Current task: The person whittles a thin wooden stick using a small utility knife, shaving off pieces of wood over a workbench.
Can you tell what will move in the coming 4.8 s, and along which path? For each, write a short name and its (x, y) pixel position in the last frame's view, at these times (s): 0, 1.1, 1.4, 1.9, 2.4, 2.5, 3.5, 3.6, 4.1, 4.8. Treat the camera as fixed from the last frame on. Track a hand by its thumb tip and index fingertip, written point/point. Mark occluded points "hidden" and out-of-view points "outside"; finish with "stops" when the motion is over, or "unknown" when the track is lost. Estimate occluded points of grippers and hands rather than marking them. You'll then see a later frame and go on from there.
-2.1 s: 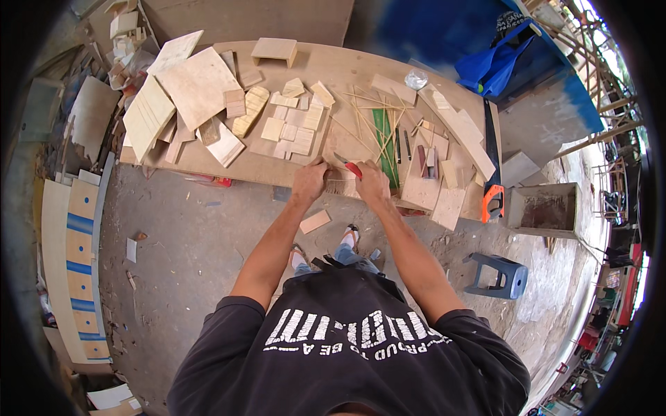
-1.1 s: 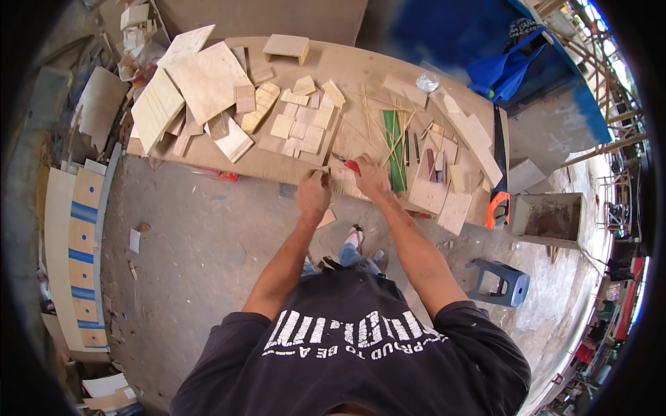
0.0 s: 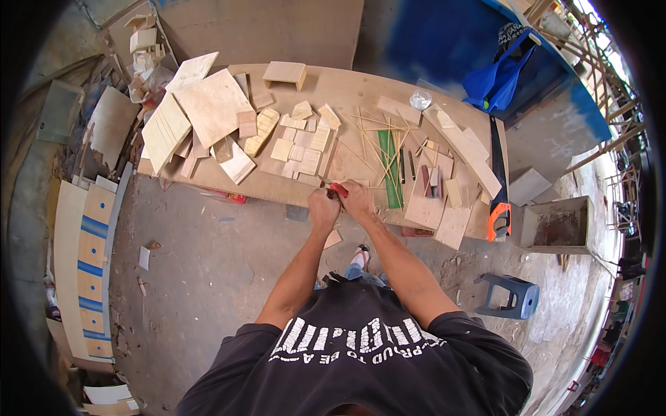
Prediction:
red utility knife: (337, 188) (350, 186) (348, 187) (340, 189) (338, 189) (338, 189) (340, 187) (341, 187) (371, 190) (352, 205)
right hand: (339, 190)/(340, 187) (359, 191)/(357, 185) (358, 193)/(356, 187) (342, 193)/(342, 187) (340, 190)/(341, 187) (340, 191)/(341, 188) (341, 191)/(341, 188) (341, 190)/(342, 188) (357, 191)/(360, 197) (346, 206)/(349, 218)

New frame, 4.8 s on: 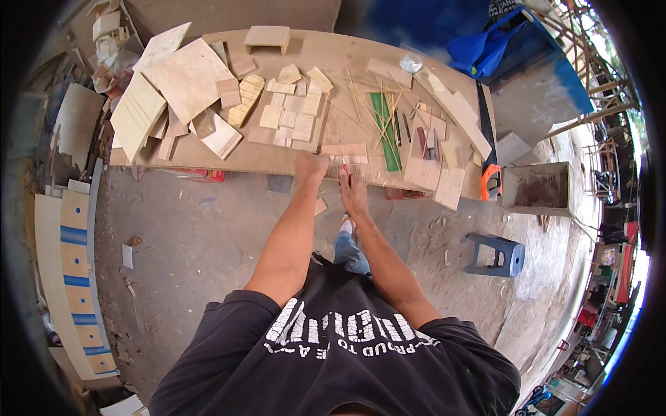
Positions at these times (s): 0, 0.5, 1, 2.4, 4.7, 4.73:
red utility knife: (347, 170) (338, 151) stops
left hand: (331, 157)/(316, 161) (325, 156)/(314, 160) (321, 160)/(312, 166) (330, 160)/(328, 161) stops
right hand: (341, 171)/(343, 184) (338, 156)/(341, 151) stops

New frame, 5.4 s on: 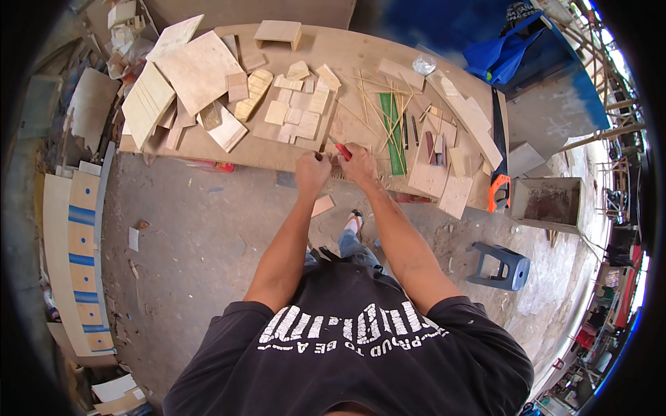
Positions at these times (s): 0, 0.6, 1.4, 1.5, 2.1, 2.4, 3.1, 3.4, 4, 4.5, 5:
red utility knife: (342, 150) (340, 150) (345, 166) stops
thin wooden stick: hidden hidden (350, 164) (348, 164) (343, 163) (344, 163) (345, 164) (344, 164) (343, 163) (340, 164) (335, 164)
right hand: (340, 155)/(345, 153) (338, 158)/(343, 153) (346, 171)/(340, 187) (345, 171)/(338, 188) (343, 173)/(336, 188) (343, 172)/(337, 188) (345, 174)/(340, 193) (342, 172)/(340, 192) stops

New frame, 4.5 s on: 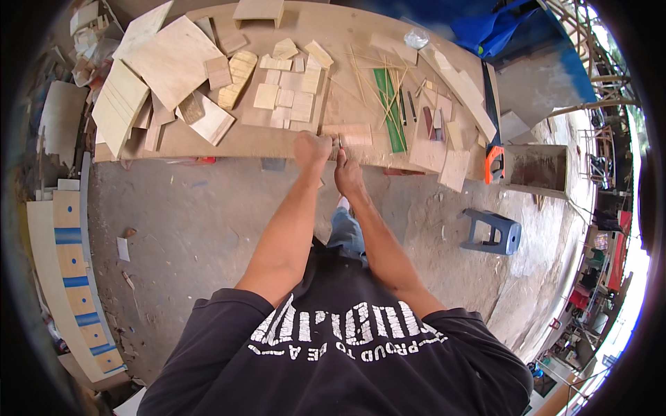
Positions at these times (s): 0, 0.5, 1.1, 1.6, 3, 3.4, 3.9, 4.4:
left hand: (332, 137)/(318, 143) (325, 136)/(319, 142) (330, 138)/(334, 136) stops

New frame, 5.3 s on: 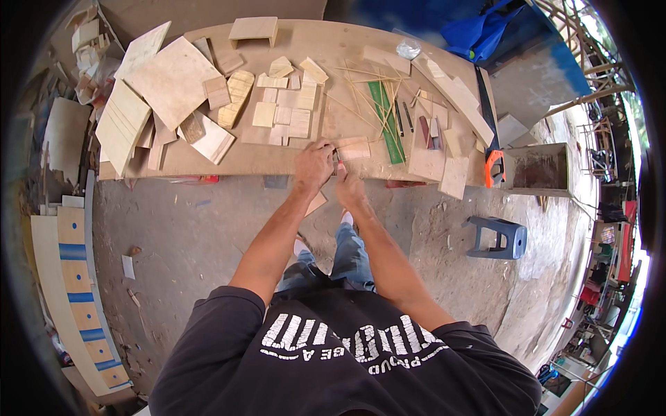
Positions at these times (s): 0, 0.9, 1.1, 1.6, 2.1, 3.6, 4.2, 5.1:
red utility knife: (339, 164) (340, 171) (340, 172) (341, 172) (337, 167) (380, 174) (386, 156) (394, 164)
left hand: (330, 152)/(331, 151) (332, 158)/(332, 157) (332, 158)/(333, 158) (331, 157)/(333, 156) (327, 157)/(330, 154) (320, 144)/(321, 140) (328, 149)/(327, 148) (324, 132)/(324, 131)
right hand: (339, 163)/(341, 182) (340, 173)/(338, 192) (340, 173)/(338, 193) (339, 169)/(340, 189) (335, 166)/(335, 183) (375, 177)/(373, 196) (372, 161)/(379, 168) (382, 170)/(387, 175)

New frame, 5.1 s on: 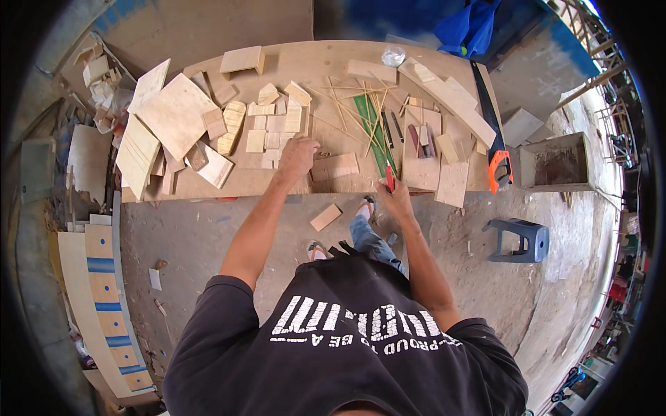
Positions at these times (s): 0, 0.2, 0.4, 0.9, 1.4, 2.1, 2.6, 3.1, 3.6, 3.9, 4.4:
red utility knife: (389, 177) (390, 178) (389, 178) (407, 235) (395, 264) (364, 227) (369, 215) (393, 244) (391, 209) (373, 192) (374, 167)
thin wooden stick: hidden hidden hidden hidden hidden (337, 215) (346, 207) (372, 249) (350, 210) (343, 195) (341, 175)
left hand: (316, 151)/(317, 150) (317, 155)/(318, 155) (320, 156)/(320, 157) (314, 206)/(312, 206) (301, 262)/(300, 262) (336, 223)/(332, 223) (345, 215)/(343, 214) (367, 246)/(370, 248) (328, 208)/(332, 208) (322, 182)/(330, 187) (313, 179)/(310, 170)
right hand: (377, 184)/(384, 188) (377, 186)/(384, 190) (376, 186)/(383, 189) (398, 234)/(395, 247) (386, 269)/(386, 274) (360, 228)/(361, 231) (363, 216)/(365, 220) (385, 238)/(382, 242) (370, 207)/(368, 209) (361, 199)/(364, 198) (366, 170)/(368, 169)

